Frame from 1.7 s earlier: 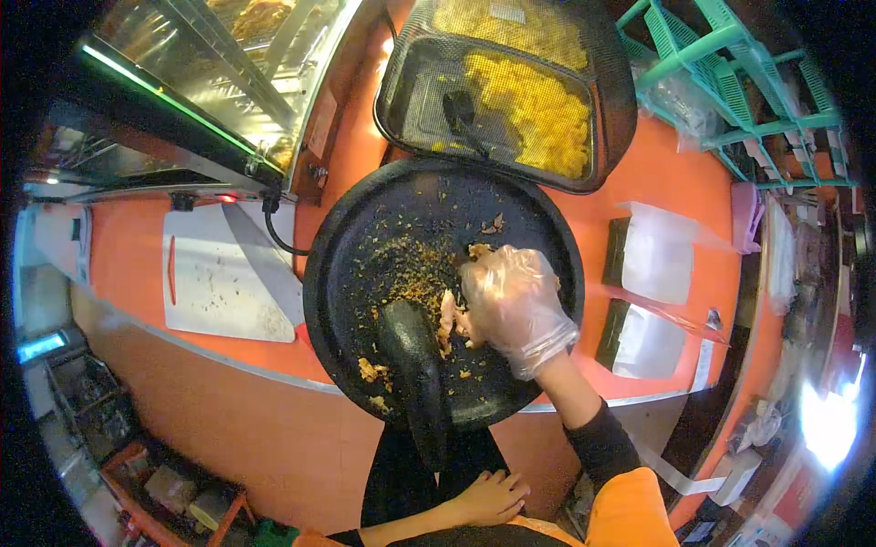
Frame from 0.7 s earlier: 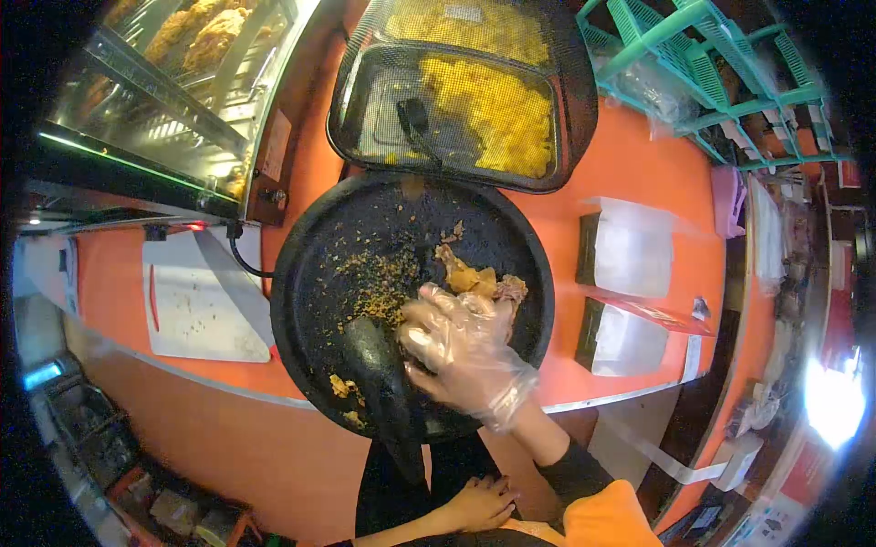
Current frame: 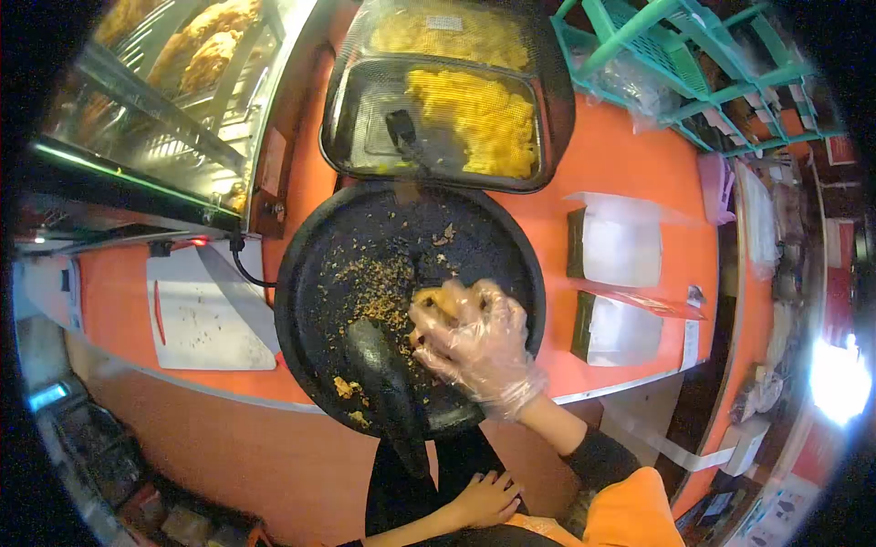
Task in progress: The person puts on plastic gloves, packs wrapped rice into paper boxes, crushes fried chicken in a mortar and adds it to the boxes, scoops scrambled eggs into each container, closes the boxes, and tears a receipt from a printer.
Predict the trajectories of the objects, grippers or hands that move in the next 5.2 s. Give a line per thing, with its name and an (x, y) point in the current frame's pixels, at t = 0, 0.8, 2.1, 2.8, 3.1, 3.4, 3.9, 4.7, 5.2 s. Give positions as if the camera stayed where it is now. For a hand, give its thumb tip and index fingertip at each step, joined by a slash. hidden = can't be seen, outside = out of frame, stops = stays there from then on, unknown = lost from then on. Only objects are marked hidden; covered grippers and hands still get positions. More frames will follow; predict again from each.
crushed fried chicken piece: (445, 308) (524, 335) hidden (634, 334) (638, 333) (635, 335) (640, 336) (648, 336) (645, 329)
left hand: (515, 503)/(517, 486) (516, 505)/(521, 485) (600, 355)/(622, 316) (593, 345)/(610, 311) (598, 343)/(614, 316) (602, 345)/(612, 325) (600, 352)/(615, 330) (604, 355)/(611, 344) (612, 367)/(611, 358)
right hand: (429, 355)/(426, 312) (525, 358)/(514, 352) (655, 308)/(648, 303) (658, 325)/(664, 313) (657, 342)/(670, 325) (654, 344)/(668, 329) (642, 333)/(647, 324) (671, 345)/(672, 340) (747, 391)/(747, 375)

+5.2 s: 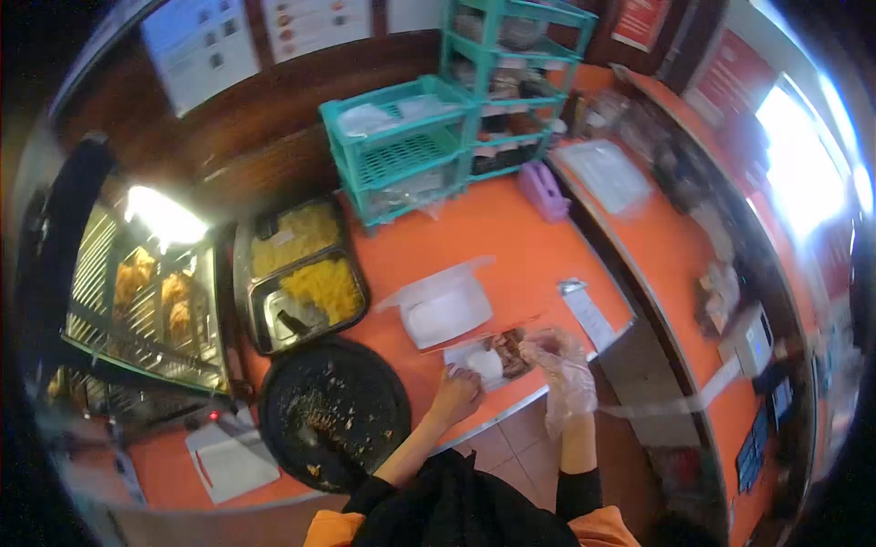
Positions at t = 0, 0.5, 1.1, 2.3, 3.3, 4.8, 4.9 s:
fried chicken piece: hidden hidden hidden hidden (249, 441) (201, 478) (201, 478)
black stone pestle: (333, 455) (333, 455) (333, 455) (333, 455) (333, 455) (339, 414) (338, 403)
left hand: (480, 392)/(476, 386) (391, 442)/(387, 437) (228, 502)/(224, 500) (178, 490)/(170, 486) (180, 496)/(179, 493) (143, 496)/(140, 489) (137, 493)/(134, 486)
right hand: (530, 351)/(534, 338) (329, 516)/(321, 479) (303, 432)/(308, 426) (120, 307)/(122, 291) (320, 425)/(300, 408) (283, 411)/(316, 394) (281, 407)/(315, 390)

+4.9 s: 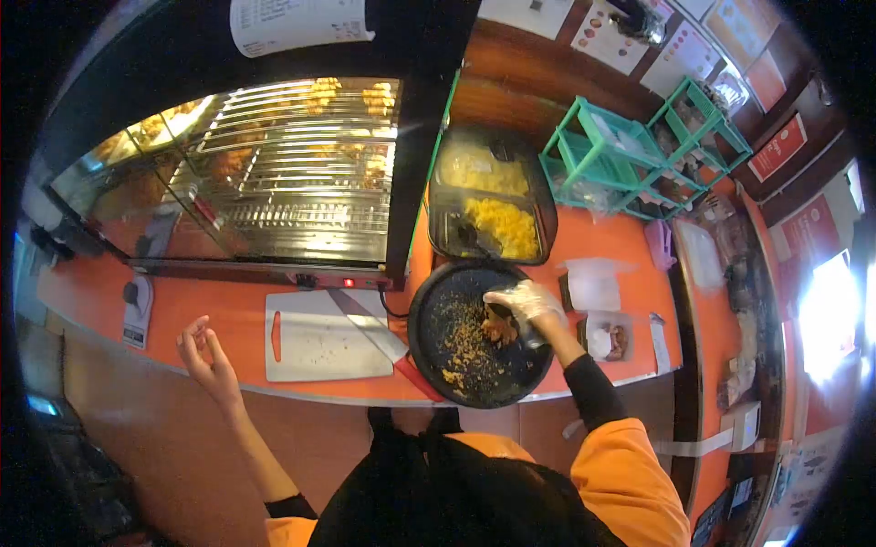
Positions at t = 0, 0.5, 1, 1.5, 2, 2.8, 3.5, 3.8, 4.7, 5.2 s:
fried chicken piece: (500, 328) (500, 328) (500, 328) (500, 328) (500, 328) (500, 328) (500, 328) (500, 328) (498, 347) (498, 356)
black stone pestle: (520, 320) (518, 293) (514, 324) (521, 292) (508, 347) (508, 339) (532, 336) (539, 337) (540, 345) (540, 345)
left hand: (205, 332)/(203, 321) (197, 276)/(179, 253) (200, 252)/(178, 229) (211, 242)/(194, 217) (207, 246)/(189, 220) (208, 242)/(186, 223) (203, 250)/(178, 231) (208, 240)/(181, 221) (212, 243)/(195, 225) (216, 255)/(200, 235)
right hand: (493, 300)/(516, 299) (490, 284)/(515, 291) (490, 298)/(512, 295) (496, 278)/(518, 287) (498, 323)/(525, 329) (490, 328)/(512, 329) (509, 331)/(529, 338) (520, 321)/(542, 331) (491, 339)/(479, 326) (478, 379)/(478, 334)

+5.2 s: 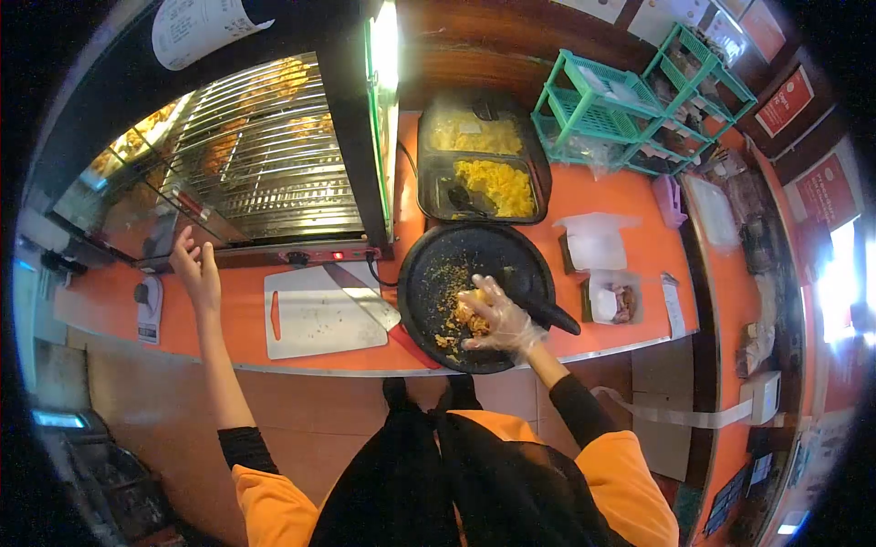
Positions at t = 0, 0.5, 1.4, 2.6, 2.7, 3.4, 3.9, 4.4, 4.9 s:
fried chicken piece: (472, 317) (482, 322) (615, 240) (602, 250) stops
sliding glass warmer door: (140, 202) (140, 202) (140, 202) (140, 202) (140, 202) (140, 202) (140, 202) (140, 202) (141, 176)
handful of chicken crumbs: hidden hidden (468, 327) (468, 327) (468, 327) (467, 330) (458, 331) (478, 334) (515, 301)
left hand: (203, 243)/(188, 227) (198, 248)/(184, 231) (262, 241)/(253, 224) (276, 275)/(269, 260) (276, 274)/(269, 259) (280, 281)/(274, 266) (278, 294)/(272, 279) (220, 243)/(193, 230) (192, 205)/(179, 203)
right hand: (469, 344)/(465, 297) (469, 325)/(474, 317) (600, 229)/(596, 237) (491, 314)/(489, 290) (490, 310)/(488, 288) (478, 334)/(468, 320) (476, 335)/(459, 330) (480, 338)/(473, 335) (532, 298)/(526, 292)

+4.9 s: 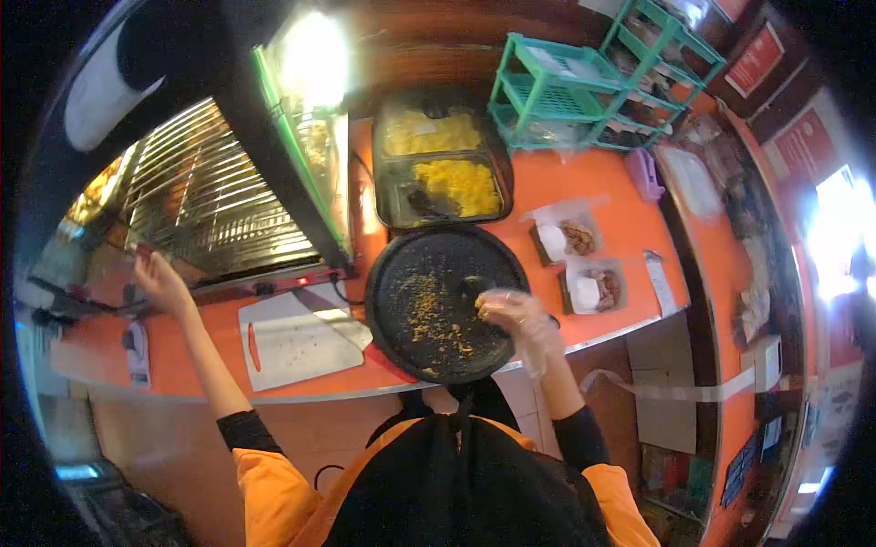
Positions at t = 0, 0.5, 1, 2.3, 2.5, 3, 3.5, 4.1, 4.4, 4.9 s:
sliding glass warmer door: (103, 232) (131, 220) (195, 223) (199, 211) (199, 211) (199, 211) (199, 211) (192, 212) (138, 238) (168, 223)
clear plastic glove: hidden hidden hidden (466, 278) (472, 285) (432, 284) (446, 292) (346, 301) (221, 207) (232, 188)
handful of chicken crumbs: (483, 308) (589, 235) (582, 230) hidden hidden hidden hidden hidden hidden hidden
left hand: (152, 254)/(141, 254) (198, 232)/(190, 237) (273, 214)/(266, 219) (473, 297)/(471, 273) (455, 298)/(457, 286) (427, 287)/(432, 278) (385, 301)/(386, 298) (240, 227)/(236, 227) (189, 237)/(187, 241) (239, 231)/(237, 229)
right hand: (497, 305)/(491, 299) (588, 226)/(588, 224) (585, 227)/(586, 219) (471, 293)/(460, 280) (481, 303)/(473, 292) (466, 299)/(445, 288) (436, 323)/(446, 296) (401, 327)/(374, 270) (208, 276)/(227, 183) (203, 273)/(237, 186)

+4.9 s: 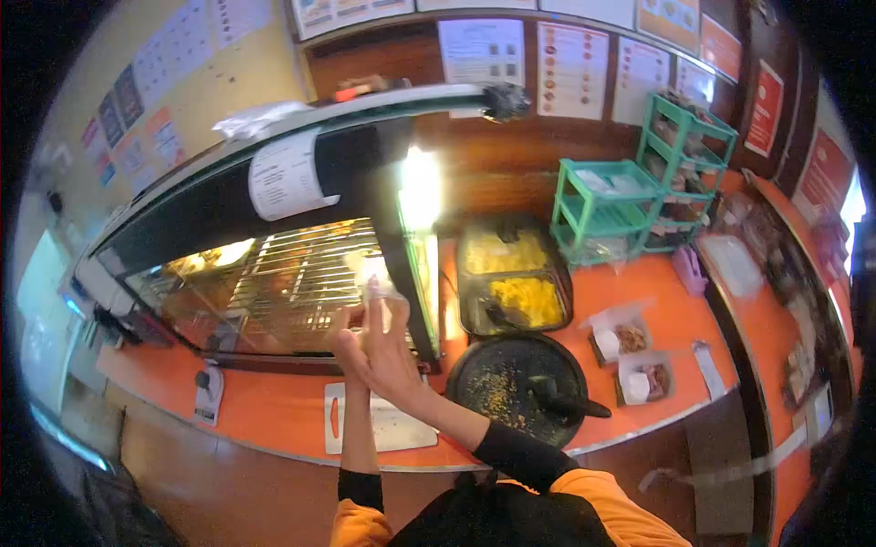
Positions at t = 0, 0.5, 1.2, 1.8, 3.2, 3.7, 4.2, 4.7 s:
paper takeaway box, white inside: (619, 336) (619, 336) (622, 333) (629, 329) (630, 332) (636, 329) stops
clear plastic glove: (372, 280) (393, 297) stops
left hand: (364, 313)/(361, 311) (409, 332)/(411, 335) (602, 349)/(596, 338) (632, 390)/(630, 385) (612, 336)/(603, 326) (617, 336)/(600, 332) (640, 320)/(626, 319) (728, 353)/(730, 334)
right hand: (347, 331)/(381, 280) (523, 339)/(521, 337) (680, 312)/(680, 316) (637, 399)/(631, 386) (657, 334)/(645, 326) (661, 325)/(650, 319) (684, 297)/(685, 299) (651, 238)/(654, 240)

